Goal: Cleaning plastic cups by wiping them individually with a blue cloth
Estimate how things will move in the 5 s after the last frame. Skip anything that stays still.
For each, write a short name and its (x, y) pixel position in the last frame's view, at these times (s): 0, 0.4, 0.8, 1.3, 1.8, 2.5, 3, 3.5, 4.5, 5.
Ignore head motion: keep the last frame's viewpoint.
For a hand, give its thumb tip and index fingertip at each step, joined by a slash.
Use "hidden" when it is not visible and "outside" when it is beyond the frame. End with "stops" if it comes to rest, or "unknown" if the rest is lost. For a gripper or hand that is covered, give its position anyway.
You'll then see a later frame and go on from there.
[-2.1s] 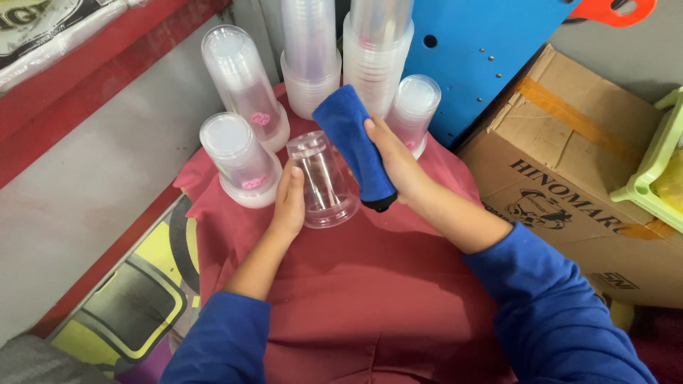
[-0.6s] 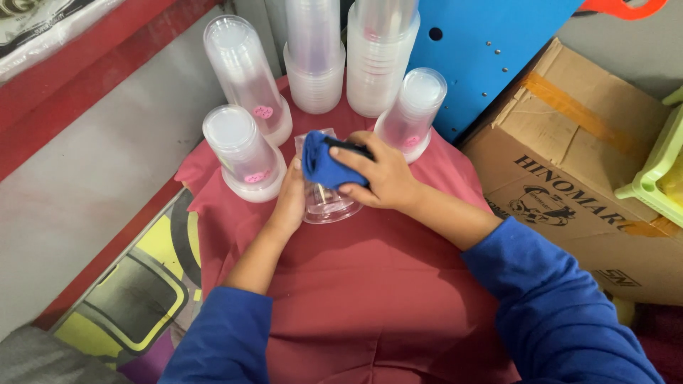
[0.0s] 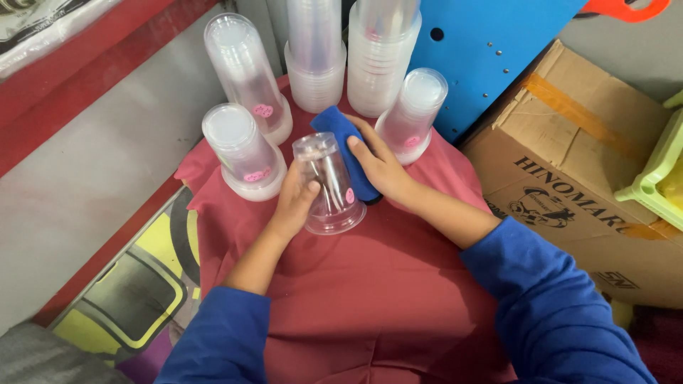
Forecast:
rolled blue cloth: (348, 151) (349, 150) (326, 165) (353, 178) stops
clear plastic cup with pink sticker: (328, 183) (324, 183) (279, 177) (314, 174) (328, 135) (334, 131) (476, 49) (431, 82) (410, 109) (414, 108)
left hand: (315, 180)/(317, 147) (333, 202)/(295, 140) (286, 194)/(249, 140) (304, 177)/(289, 132) (315, 173)/(293, 128) (315, 184)/(293, 127) (369, 208)/(367, 166) (375, 180)/(365, 143) (394, 151)/(382, 114) (394, 150)/(383, 114)
right hand: (351, 137)/(339, 114) (351, 133)/(340, 109) (331, 193)/(324, 162) (339, 200)/(318, 139) (343, 191)/(356, 100) (339, 199)/(367, 99) (445, 120)/(511, 35) (427, 133)/(464, 55) (411, 157)/(419, 85) (415, 156)/(421, 91)

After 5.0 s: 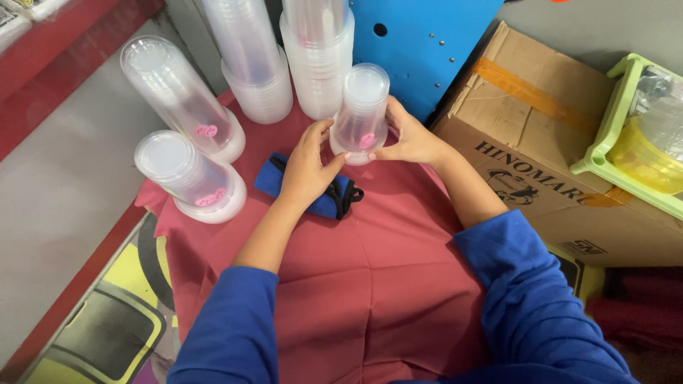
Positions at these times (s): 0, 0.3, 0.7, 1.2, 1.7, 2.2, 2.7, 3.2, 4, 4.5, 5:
rolled blue cloth: (309, 189) (309, 189) (309, 189) (309, 189) (309, 189) (309, 189) (309, 189) (309, 189) (309, 189) (299, 180) (306, 152)
clear plastic cup with pink sticker: (361, 111) (360, 109) (347, 115) stops
clear plastic cup with pink sticker: (188, 175) (188, 175) (188, 175) (188, 175) (190, 174) (194, 175) (186, 176) (142, 137) (268, 160) (277, 177) (273, 168)
left hand: (347, 156)/(331, 120) (347, 153)/(329, 119) (306, 190)/(301, 172) (227, 231)/(138, 183) (231, 220)/(170, 182) (227, 220)/(173, 183) (225, 219)/(170, 185) (220, 217)/(173, 184) (272, 204)/(197, 134) (236, 203)/(227, 156) (243, 184)/(221, 146)
right hand: (368, 159)/(365, 93) (369, 161)/(370, 82) (386, 122)/(432, 70) (173, 215)/(152, 138) (143, 193)/(127, 129) (157, 190)/(131, 142) (147, 194)/(118, 174) (74, 169)/(32, 108) (292, 110)/(282, 111) (284, 171)/(276, 140) (325, 137)/(316, 108)

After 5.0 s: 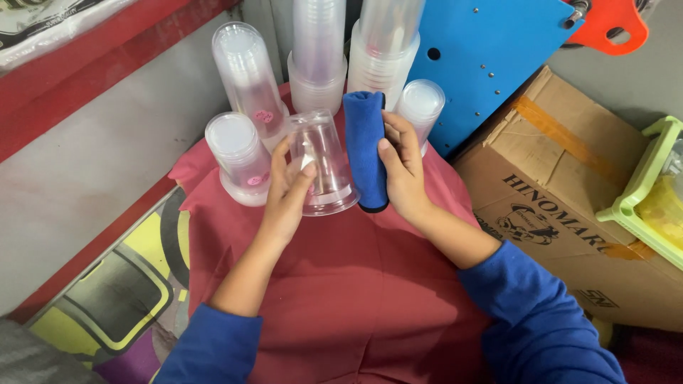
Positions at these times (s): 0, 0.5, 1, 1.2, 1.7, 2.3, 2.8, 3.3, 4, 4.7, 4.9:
rolled blue cloth: (366, 150) (345, 154) (346, 156) (353, 157) (356, 160) (349, 160) (348, 161) (357, 160) (357, 163) (348, 169) (346, 170)
left hand: (308, 168)/(290, 132) (313, 167)/(289, 129) (316, 168)/(287, 132) (323, 172)/(291, 131) (322, 171)/(296, 131) (326, 172)/(299, 129) (333, 173)/(298, 133) (334, 172)/(311, 138) (339, 169)/(311, 143) (329, 171)/(306, 150) (328, 173)/(306, 150)
right hand: (386, 140)/(384, 112) (344, 179)/(356, 134) (344, 180)/(355, 139) (352, 170)/(363, 129) (356, 162)/(364, 124) (362, 153)/(366, 122) (352, 167)/(363, 126) (363, 149)/(363, 120) (358, 158)/(367, 118) (351, 162)/(358, 123) (350, 162)/(357, 123)

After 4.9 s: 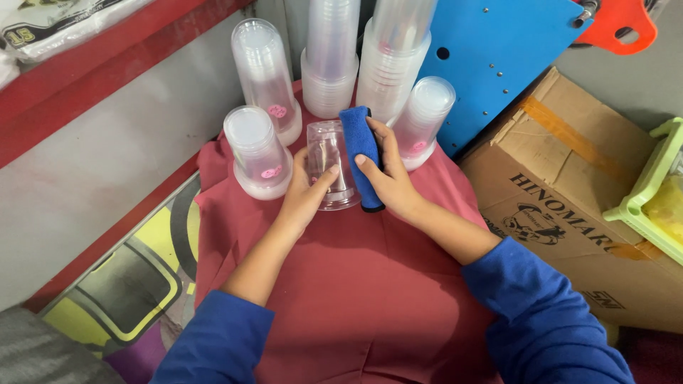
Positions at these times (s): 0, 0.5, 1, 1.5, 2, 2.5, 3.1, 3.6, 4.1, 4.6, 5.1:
clear plastic cup with pink sticker: (332, 165) (332, 164) (336, 164) (336, 164) (341, 165) (341, 174) (338, 170) (340, 171) (341, 182) stops
left hand: (340, 167)/(318, 144) (341, 166)/(317, 145) (342, 167)/(322, 138) (346, 163)/(324, 139) (350, 168)/(329, 139) (330, 169)/(327, 141) (333, 173)/(321, 141) (351, 192)/(322, 134) (360, 193)/(339, 143) (357, 189)/(340, 146) (349, 182)/(336, 147)
right hand: (361, 156)/(369, 118) (362, 155)/(370, 118) (368, 150)/(373, 115) (371, 151)/(380, 107) (370, 154)/(384, 111) (372, 148)/(375, 112) (373, 155)/(381, 115) (367, 165)/(374, 123) (378, 161)/(377, 123) (374, 159)/(372, 124) (373, 158)/(375, 122)

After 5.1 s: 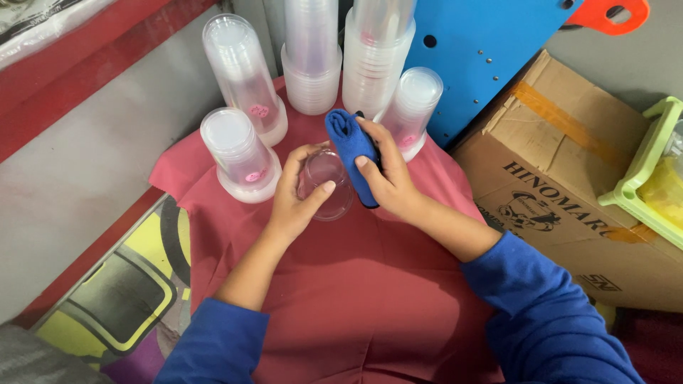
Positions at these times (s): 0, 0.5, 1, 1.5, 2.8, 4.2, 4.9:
left hand: (335, 182)/(320, 147) (333, 180)/(322, 147) (330, 181)/(316, 150) (332, 181)/(317, 151) (340, 184)/(312, 136) (332, 182)/(291, 136) (308, 167)/(288, 145)
right hand: (359, 156)/(359, 119) (346, 168)/(357, 119) (341, 173)/(356, 118) (340, 172)/(354, 119) (345, 168)/(357, 118) (365, 137)/(344, 114) (341, 162)/(332, 128)

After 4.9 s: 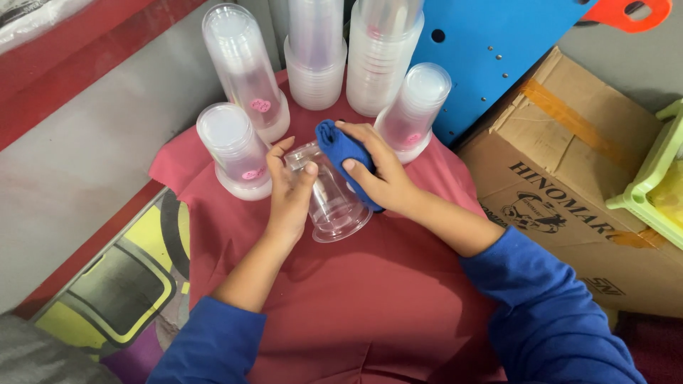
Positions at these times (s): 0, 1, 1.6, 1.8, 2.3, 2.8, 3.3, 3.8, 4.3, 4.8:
rolled blue cloth: (348, 162) (349, 167) (359, 158) (354, 162) (359, 158) (358, 157) (364, 151) (361, 152) (362, 148) (355, 145)
clear plastic cup with pink sticker: (328, 192) (322, 184) (329, 178) (325, 180) (329, 177) (326, 169) (330, 164) stops
left hand: (310, 164)/(290, 140) (327, 170)/(278, 131) (321, 169)/(281, 127) (322, 173)/(286, 131) (321, 172)/(300, 127) (328, 171)/(290, 129) (327, 174)/(301, 127) (341, 177)/(294, 128) (331, 174)/(306, 128) (332, 170)/(300, 129)
right hand: (345, 160)/(336, 124) (341, 162)/(341, 118) (354, 144)/(353, 106) (348, 154)/(350, 111) (356, 147)/(358, 105) (356, 152)/(363, 109) (368, 140)/(373, 102) (364, 145)/(371, 104) (373, 141)/(385, 99) (358, 139)/(357, 101)

